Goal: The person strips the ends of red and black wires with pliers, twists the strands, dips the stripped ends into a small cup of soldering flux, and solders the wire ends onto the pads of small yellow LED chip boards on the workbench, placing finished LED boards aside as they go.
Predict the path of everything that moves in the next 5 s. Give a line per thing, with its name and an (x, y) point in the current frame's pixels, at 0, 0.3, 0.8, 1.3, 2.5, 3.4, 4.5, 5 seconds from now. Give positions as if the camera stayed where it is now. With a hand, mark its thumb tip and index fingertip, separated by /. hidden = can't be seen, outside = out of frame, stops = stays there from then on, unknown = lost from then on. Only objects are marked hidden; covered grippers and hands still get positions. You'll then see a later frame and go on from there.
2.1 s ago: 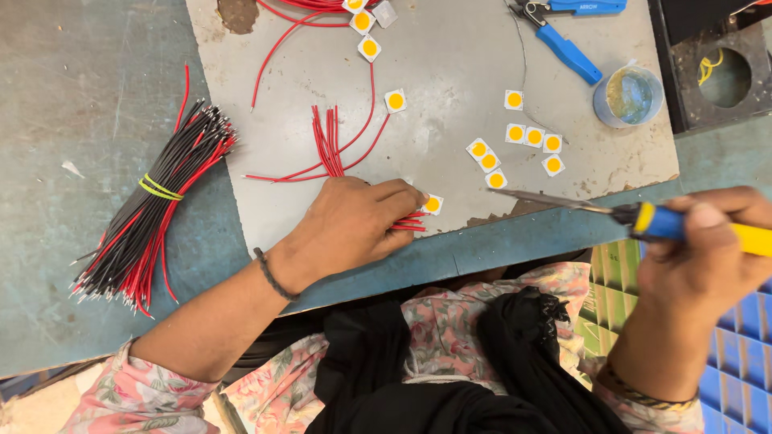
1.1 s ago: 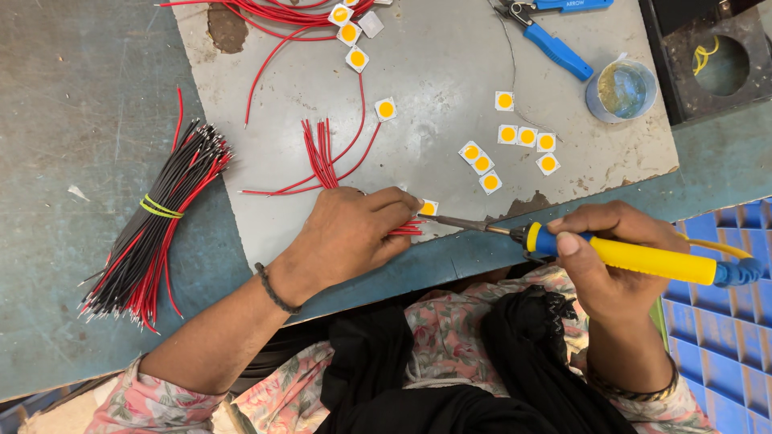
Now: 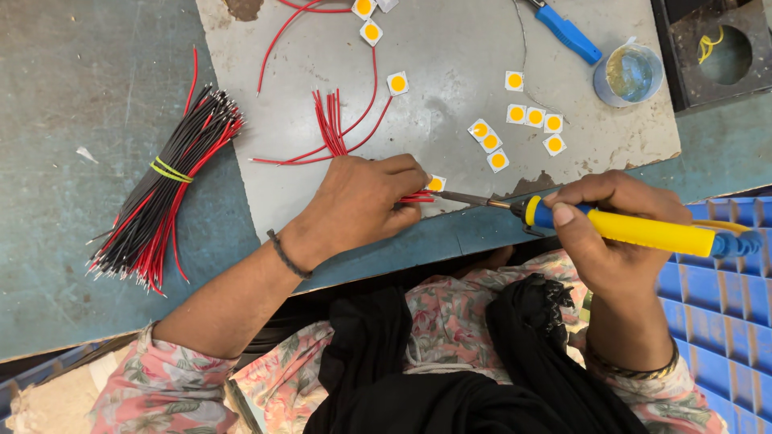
blue and yellow soldering iron: (579, 221) (584, 220) (617, 178) (517, 128) (484, 149) (615, 176) (593, 217) (600, 230)
small bunch of red wires: (343, 157) (340, 159) (338, 159) (308, 148) (340, 156) (361, 148) (361, 145) (361, 153)
yellow LED chip board: (435, 184) (435, 184) (441, 179) (428, 105) (421, 92) stops
yellow LED chip board: (479, 129) (479, 129) (479, 129) (478, 133) (444, 185) stops
left hand: (410, 206)/(419, 187) (410, 211)/(415, 192) (409, 201)/(410, 182) (392, 144)/(385, 133) (411, 203)/(412, 187) (428, 201)/(429, 184) (426, 198)/(426, 186) (424, 208)/(431, 193)
right hand: (558, 201)/(562, 202) (580, 203)/(584, 205) (638, 180)/(640, 160) (496, 158)/(500, 130) (443, 196)/(458, 169) (622, 210)/(633, 167) (577, 208)/(574, 194) (573, 217)/(571, 207)

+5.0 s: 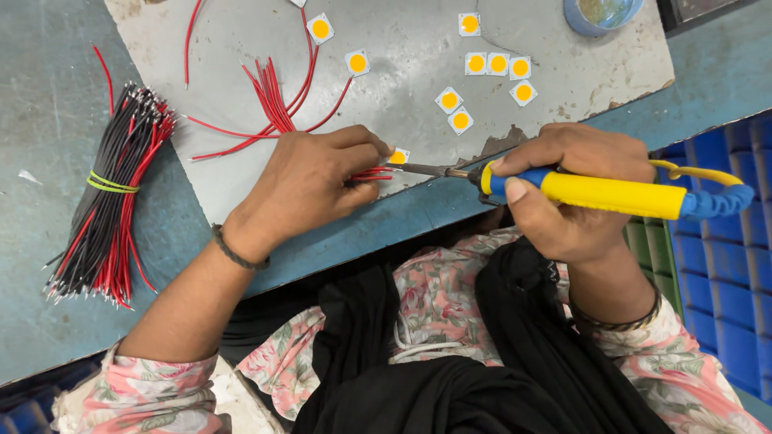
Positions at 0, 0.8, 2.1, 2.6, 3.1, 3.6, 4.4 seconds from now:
blue and yellow soldering iron: (543, 184) (557, 167) (528, 61) (470, 68) (448, 76) (425, 94) (543, 114)
small bunch of red wires: (291, 133) (303, 137) (273, 103) (276, 111) (279, 119) (295, 127) (298, 129)
yellow LED chip board: (397, 157) (397, 157) (385, 64) (391, 78) stops
yellow LED chip board: (460, 121) (460, 121) (460, 121) (433, 131) (413, 144) (400, 151) (397, 149)
yellow LED chip board: (449, 100) (449, 100) (449, 100) (443, 82) stops
left hand: (370, 182)/(376, 164) (373, 189)/(369, 169) (357, 119)/(354, 101) (358, 135)/(360, 124) (351, 162)/(352, 137) (367, 176)/(366, 154) (369, 179)/(375, 152)
right hand: (511, 174)/(513, 162) (526, 158)/(526, 145) (496, 109)/(505, 80) (425, 137)/(450, 90) (412, 148)/(427, 105) (398, 158)/(407, 121) (572, 134)/(574, 97)

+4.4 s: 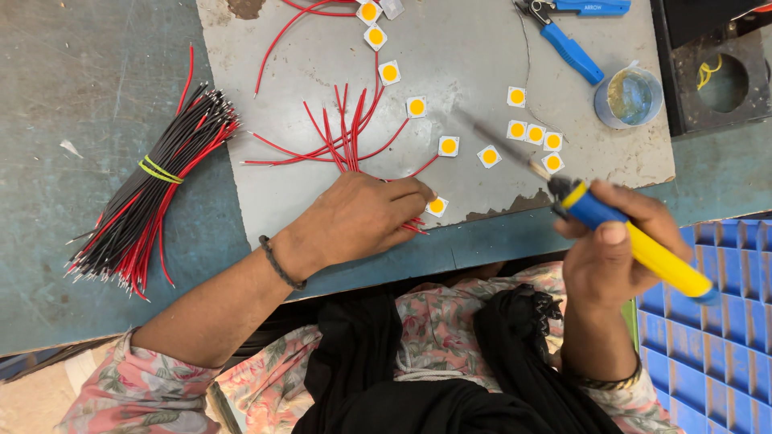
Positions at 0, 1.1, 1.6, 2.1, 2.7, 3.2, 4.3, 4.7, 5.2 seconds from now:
blue and yellow soldering iron: (585, 207) (574, 258) (577, 255) (608, 244) (542, 143) (499, 148) (498, 161) (613, 192) (602, 207)
small bunch of red wires: (352, 171) (354, 172) (353, 170) (353, 170) (336, 158) (329, 151) (363, 166) stops
yellow LED chip board: (437, 206) (437, 206) (437, 206) (437, 206) (437, 166) (427, 111) stops
yellow LED chip board: (489, 157) (489, 157) (489, 157) (489, 157) (489, 157) (455, 181) (447, 199) stops
left hand: (408, 229)/(420, 206) (415, 228)/(420, 210) (415, 228)/(417, 211) (415, 227)/(421, 209) (410, 197)/(414, 173) (412, 167)/(414, 149) (421, 225)/(429, 198) stops
right hand: (613, 232)/(611, 198) (559, 247)/(560, 235) (562, 244)/(563, 230) (609, 233)/(602, 220) (509, 183)/(527, 145) (459, 193)/(485, 160) (463, 204)/(482, 171) (635, 207)/(631, 182) (622, 202)/(613, 198)

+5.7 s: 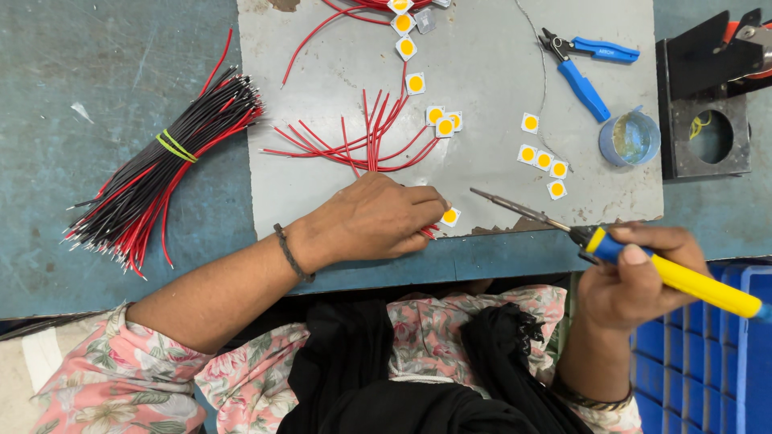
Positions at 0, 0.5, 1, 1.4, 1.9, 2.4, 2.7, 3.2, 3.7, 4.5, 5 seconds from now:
blue and yellow soldering iron: (613, 251) (590, 263) (578, 275) (580, 281) (577, 275) (579, 273) (578, 272) (629, 180) (532, 153) (517, 173) (501, 182)
small bunch of red wires: (373, 171) (373, 171) (372, 174) (371, 173) (371, 172) (371, 172) (371, 173) (370, 172) (335, 148) (358, 169) (359, 169)
yellow LED chip board: (450, 216) (450, 216) (450, 216) (450, 216) (450, 216) (450, 216) (450, 216) (446, 217) (443, 126) (441, 139) (441, 139)
yellow LED chip board: (527, 154) (527, 154) (527, 154) (527, 154) (527, 154) (527, 154) (527, 154) (527, 154) (489, 176) (466, 201) (453, 210)
left hand: (420, 237)/(433, 212) (420, 240)/(433, 214) (420, 240)/(431, 216) (419, 238)/(430, 216) (420, 238)/(432, 218) (421, 237)/(430, 217) (421, 237)/(429, 217) (420, 237)/(430, 217) (414, 166)/(419, 148) (421, 221)/(418, 208) (424, 220)/(424, 207)
right hand: (639, 249)/(629, 239) (602, 263)/(597, 253) (583, 274)/(580, 259) (578, 277)/(580, 264) (574, 271)/(574, 258) (576, 270)/(575, 259) (577, 271)/(577, 258) (615, 212)/(631, 182) (514, 192)/(519, 163) (469, 215)/(498, 186) (460, 219)/(484, 199)

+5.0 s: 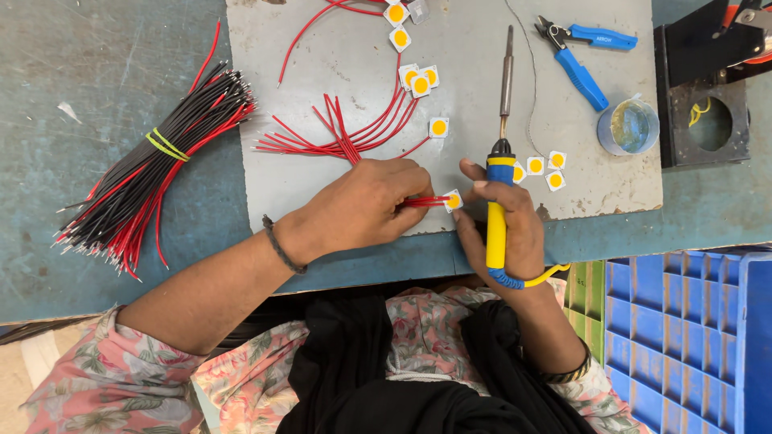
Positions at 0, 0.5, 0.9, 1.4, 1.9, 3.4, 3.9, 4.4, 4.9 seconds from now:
blue and yellow soldering iron: (501, 171) (494, 177) (571, 202) (584, 269) (582, 271) (581, 290) (585, 281) (588, 279) (630, 209)
small bunch of red wires: (356, 162) (363, 166) (364, 168) (364, 171) stops
yellow LED chip board: (452, 201) (448, 208) (449, 214) stops
left hand: (423, 212)/(423, 199) (426, 225)/(433, 205) (425, 223)/(433, 207) (422, 229)/(436, 211) (423, 231)/(437, 211) (424, 239)/(433, 225) (425, 236)/(432, 222) stops
right hand: (459, 210)/(483, 189) (454, 218)/(476, 195) (571, 236)/(588, 197) (591, 266)/(589, 257) (584, 263)/(582, 257) (561, 276)/(569, 264) (577, 272)/(580, 259) (584, 273)/(587, 260) (617, 243)/(635, 210)

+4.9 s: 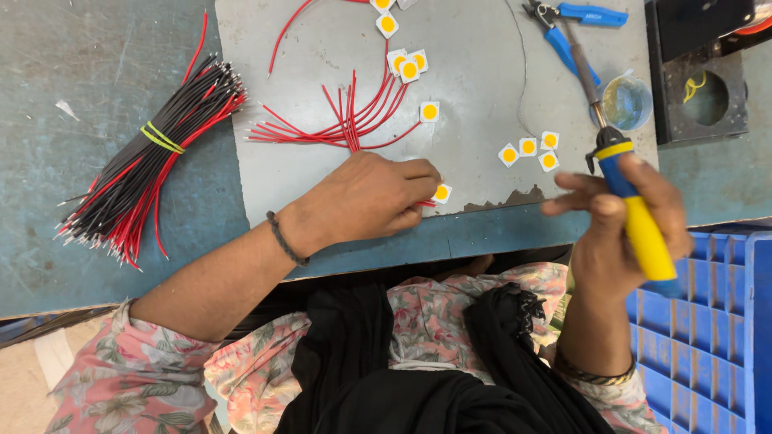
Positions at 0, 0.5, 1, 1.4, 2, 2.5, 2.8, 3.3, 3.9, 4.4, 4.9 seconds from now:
blue and yellow soldering iron: (618, 166) (546, 142) (515, 126) (510, 128) (500, 130) (540, 150) (623, 204) (587, 226) (584, 220) (599, 221) (588, 218)
small bunch of red wires: (355, 151) (331, 130) (358, 117) (365, 107) (360, 133) stops
yellow LED chip board: (442, 193) (439, 93) (437, 88) stops
yellow LED chip board: (509, 154) (504, 148) (474, 155) (465, 140) (450, 172) (454, 178) stops
left hand: (418, 209)/(423, 191) (414, 144)/(419, 133) (435, 155)/(445, 138) (440, 152)/(434, 138) (427, 190)/(436, 167) (426, 192)/(442, 171) (425, 191)/(442, 174) (424, 193)/(438, 176) stops
right hand: (606, 200)/(623, 168) (503, 179)/(529, 152) (482, 157)/(502, 124) (446, 121)/(464, 87) (458, 178)/(484, 143) (528, 182)/(546, 151) (652, 217)/(656, 194) (610, 223)/(632, 217) (611, 213)/(608, 208) (633, 211)/(642, 209) (614, 210)/(610, 209)

